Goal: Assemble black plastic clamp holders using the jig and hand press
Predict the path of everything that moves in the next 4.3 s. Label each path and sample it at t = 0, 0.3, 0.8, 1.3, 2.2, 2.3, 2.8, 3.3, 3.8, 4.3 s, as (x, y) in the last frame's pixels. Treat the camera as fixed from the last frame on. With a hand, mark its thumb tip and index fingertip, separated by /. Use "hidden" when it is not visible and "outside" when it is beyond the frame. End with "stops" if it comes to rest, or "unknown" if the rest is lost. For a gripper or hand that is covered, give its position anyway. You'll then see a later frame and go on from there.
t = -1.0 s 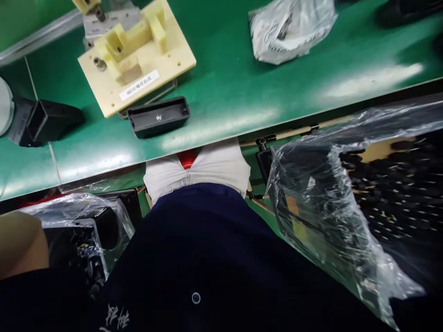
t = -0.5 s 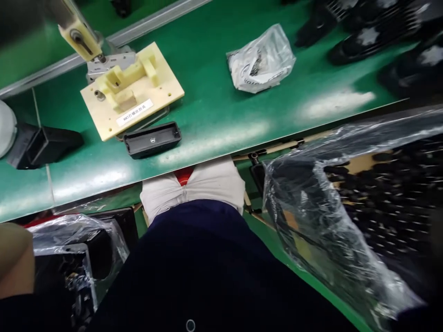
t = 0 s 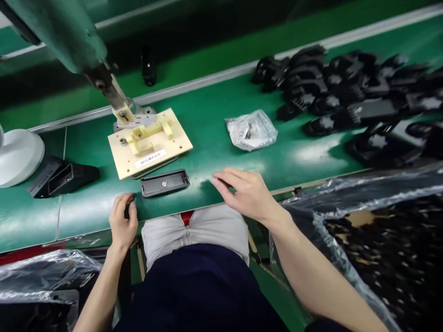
black plastic housing: (149, 68) (149, 68) (159, 65) (175, 59) (170, 230) (169, 231) (158, 232) (180, 254) (199, 253) (174, 255)
black clamp with star knob: (329, 124) (329, 124) (329, 124) (329, 124) (329, 124) (329, 124) (329, 124) (288, 150) (275, 179) (202, 260)
left hand: (130, 201)/(133, 192) (142, 199)/(143, 192) (147, 195)/(150, 187) (143, 196)/(145, 188) (163, 239)/(174, 209) (166, 238)/(178, 209) (153, 228)/(176, 204) (163, 232)/(194, 223) (190, 239)/(204, 251) (178, 244)/(178, 252)
right hand: (215, 175)/(211, 176) (187, 100)/(188, 108) unknown

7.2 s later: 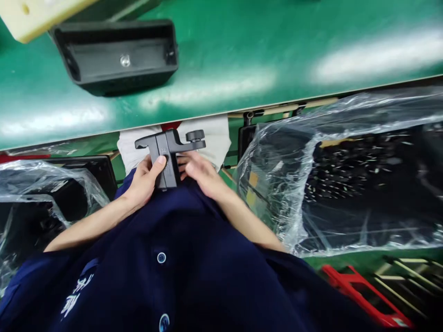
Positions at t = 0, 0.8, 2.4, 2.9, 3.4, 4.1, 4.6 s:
black plastic housing: (119, 58) (119, 58) (150, 91) (111, 138) (126, 135) (141, 137) (155, 134)
left hand: (168, 152)/(169, 151) (103, 129)/(101, 122) (128, 133)/(134, 115) (91, 133)/(110, 106) (116, 134)/(134, 111) (144, 145)/(151, 120) (154, 140)/(158, 134)

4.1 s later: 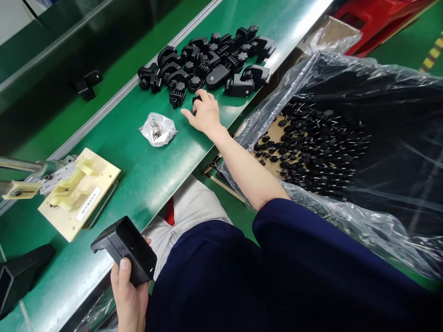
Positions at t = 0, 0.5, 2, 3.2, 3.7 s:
black plastic housing: (128, 249) (132, 242) (127, 261) (122, 225) (120, 132)
black clamp with star knob: (198, 102) (207, 136) (140, 236) (140, 200) (123, 103)
left hand: (126, 253)/(130, 235) (128, 247)/(136, 240) (124, 255)/(134, 264) unknown
right hand: (180, 110)/(190, 109) (198, 138)/(195, 139) (148, 229)/(156, 232) (135, 253)/(133, 226) (113, 138)/(131, 139)

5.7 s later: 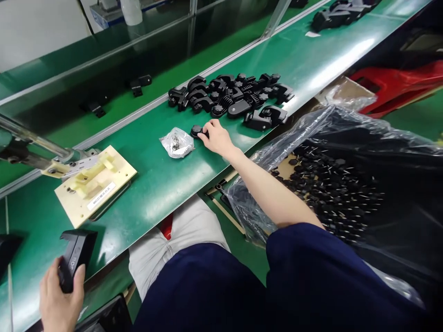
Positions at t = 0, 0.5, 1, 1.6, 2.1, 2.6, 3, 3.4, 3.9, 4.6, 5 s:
black plastic housing: (76, 257) (77, 251) (87, 251) (124, 249) (128, 243) (130, 235) (126, 235) (120, 237) (115, 247) (106, 246) (127, 249)
black clamp with star knob: (199, 132) (208, 143) (210, 151) (167, 179) (166, 188) (180, 191) (176, 191) (154, 218) (139, 221) (146, 238) (148, 228)
left hand: (81, 262)/(58, 254) (81, 251)/(64, 255) (83, 253)/(83, 252) (117, 251)/(136, 235) (128, 238)/(139, 227) (136, 233)/(137, 225) (130, 230)/(133, 225) (126, 232)/(130, 241) (116, 232)/(121, 254) (109, 234)/(118, 250) (128, 224)/(132, 251)
right hand: (199, 133)/(202, 131) (199, 147)/(207, 142) (207, 144)/(192, 146) (152, 185)/(161, 183) (153, 192)/(159, 182) (170, 193)/(168, 193) (164, 198)/(160, 202) (156, 229)/(162, 225) (150, 219)/(154, 223) (141, 246)/(146, 238) (155, 227)/(162, 231)

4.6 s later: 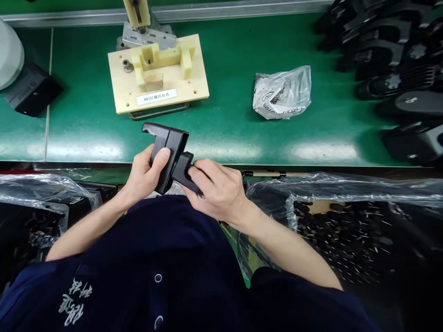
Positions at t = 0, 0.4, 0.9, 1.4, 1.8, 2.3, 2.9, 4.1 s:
black plastic housing: (166, 156) (174, 170) (166, 167) (156, 145) (153, 142) (163, 148) (164, 162) (149, 203)
black clamp with star knob: (187, 172) (190, 165) (183, 163) (181, 158) (177, 135) (190, 155) (186, 165) (168, 199)
left hand: (168, 147)/(161, 165) (181, 149)/(168, 174) (178, 134)/(161, 166) (165, 131)/(153, 158) (163, 128)/(151, 150) (170, 155)/(168, 156) (177, 148)/(170, 154) (160, 196)/(152, 193)
right hand: (183, 177)/(189, 173) (203, 170)/(203, 177) (196, 175)/(197, 179) (172, 168)/(186, 163) (173, 142)/(182, 140) (181, 163)/(195, 160) (177, 173)/(189, 171) (165, 201)/(159, 182)

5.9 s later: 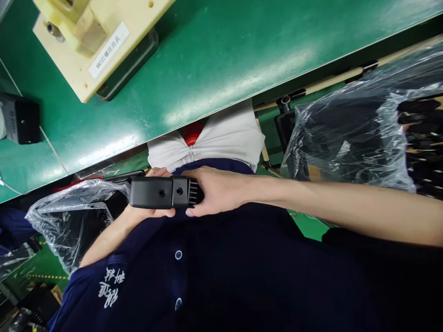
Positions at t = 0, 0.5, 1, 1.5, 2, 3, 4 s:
black plastic housing: (152, 192) (149, 183) (141, 184) (159, 167) (168, 169) hidden (148, 162)
black clamp with star knob: (192, 192) (182, 185) (178, 177) (190, 175) (188, 168) (183, 182) (209, 158)
left hand: (174, 211)/(165, 174) (170, 199)/(162, 177) (167, 199)/(155, 165) (174, 179)/(166, 170) (176, 166)/(171, 170) unknown
right hand: (190, 210)/(182, 196) (191, 189)/(185, 180) (181, 178)/(177, 166) (195, 181)/(191, 176) (195, 180)/(192, 169) (191, 188)/(188, 180) (179, 191)/(180, 171)

